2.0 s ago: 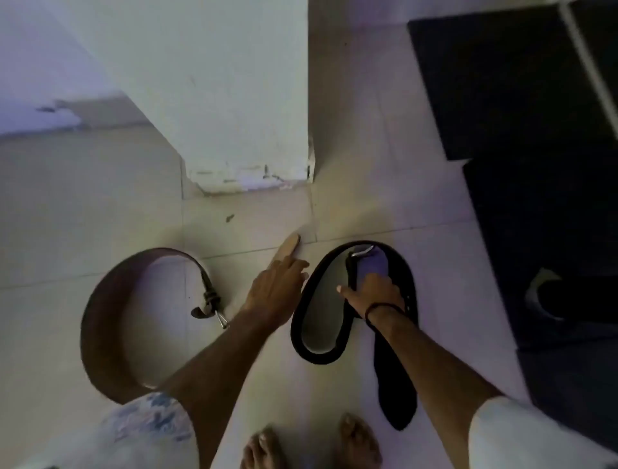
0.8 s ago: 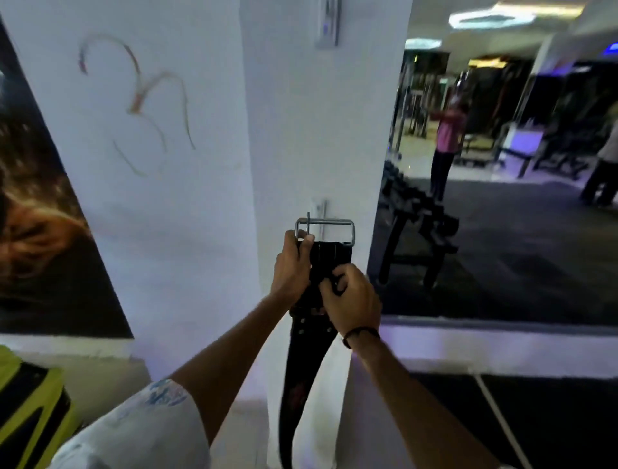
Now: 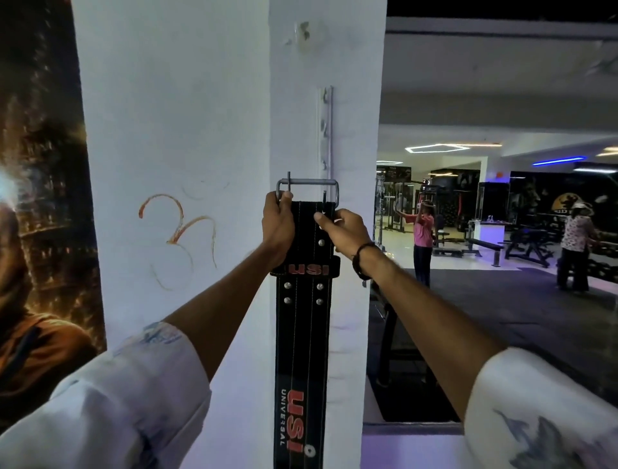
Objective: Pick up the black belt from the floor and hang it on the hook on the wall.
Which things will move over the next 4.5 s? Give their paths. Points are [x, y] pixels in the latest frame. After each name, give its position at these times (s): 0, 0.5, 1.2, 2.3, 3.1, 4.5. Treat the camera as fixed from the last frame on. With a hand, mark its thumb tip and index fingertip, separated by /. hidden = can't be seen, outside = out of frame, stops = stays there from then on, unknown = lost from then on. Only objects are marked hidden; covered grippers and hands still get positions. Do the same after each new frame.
black USI weightlifting belt: [301, 363] [320, 344] [311, 334] [323, 323] [325, 326] [330, 329]
left hand: [285, 192]/[291, 200] [300, 162]/[306, 169] [299, 156]/[304, 163] [300, 277]/[305, 289] [311, 275]/[316, 285] [316, 206]/[314, 186]
right hand: [317, 212]/[328, 224] [326, 287]/[336, 310] [317, 316]/[333, 323] [346, 172]/[346, 188] [345, 173]/[343, 184] [343, 187]/[342, 183]

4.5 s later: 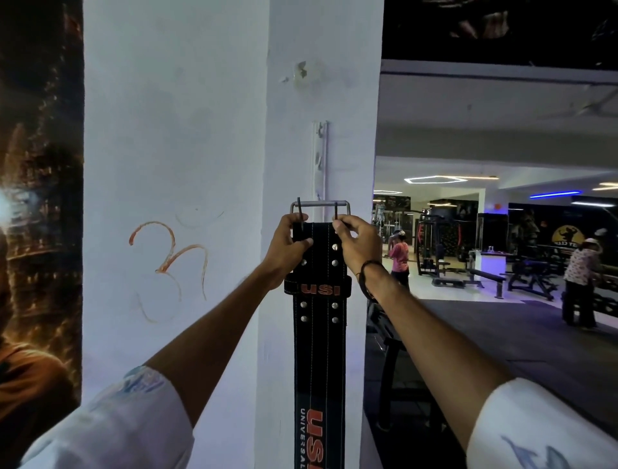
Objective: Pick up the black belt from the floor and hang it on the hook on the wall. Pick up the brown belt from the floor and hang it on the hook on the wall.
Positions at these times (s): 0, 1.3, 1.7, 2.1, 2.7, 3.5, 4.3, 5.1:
black USI weightlifting belt: [320, 377] [314, 378] [312, 374] [325, 354] stops
left hand: [307, 241]/[305, 220] [304, 246]/[303, 248] [304, 243]/[295, 230] [256, 434]/[245, 412] outside outside [267, 407]/[271, 398] [297, 246]/[293, 254]
right hand: [336, 222]/[335, 218] [332, 252]/[332, 246] [329, 247]/[333, 228] [284, 434]/[288, 422] outside outside [289, 393]/[287, 405] [310, 275]/[314, 280]

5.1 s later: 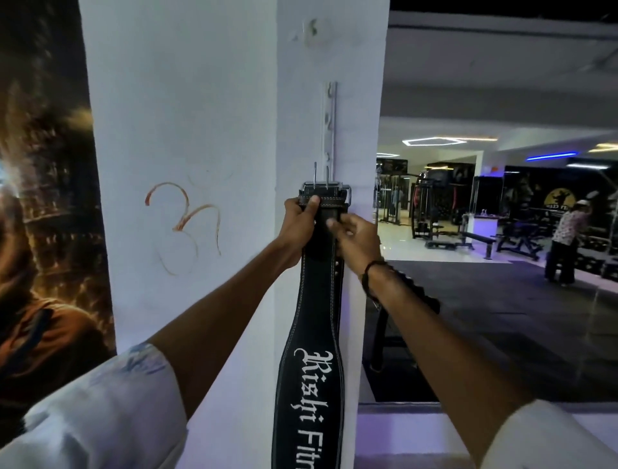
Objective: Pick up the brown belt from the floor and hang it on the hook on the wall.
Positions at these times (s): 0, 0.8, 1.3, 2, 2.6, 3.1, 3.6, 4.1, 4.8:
brown Rishi Fitness leather belt: [309, 396] [308, 351] [308, 384] [321, 357] [331, 363] [331, 374] [316, 340] [319, 317] [319, 328]
left hand: [315, 197]/[310, 205] [317, 162]/[313, 171] [316, 183]/[311, 186] [323, 180]/[315, 181] [323, 186]/[301, 162] [323, 205]/[329, 178] [315, 193]/[326, 169] [317, 182]/[325, 160] [323, 161]/[323, 164]
right hand: [327, 221]/[330, 225] [315, 327]/[321, 326] [335, 199]/[334, 203] [338, 173]/[337, 181] [350, 172]/[344, 178] [341, 196]/[364, 164] [333, 169]/[335, 163] [330, 156]/[332, 157] [332, 160]/[334, 166]

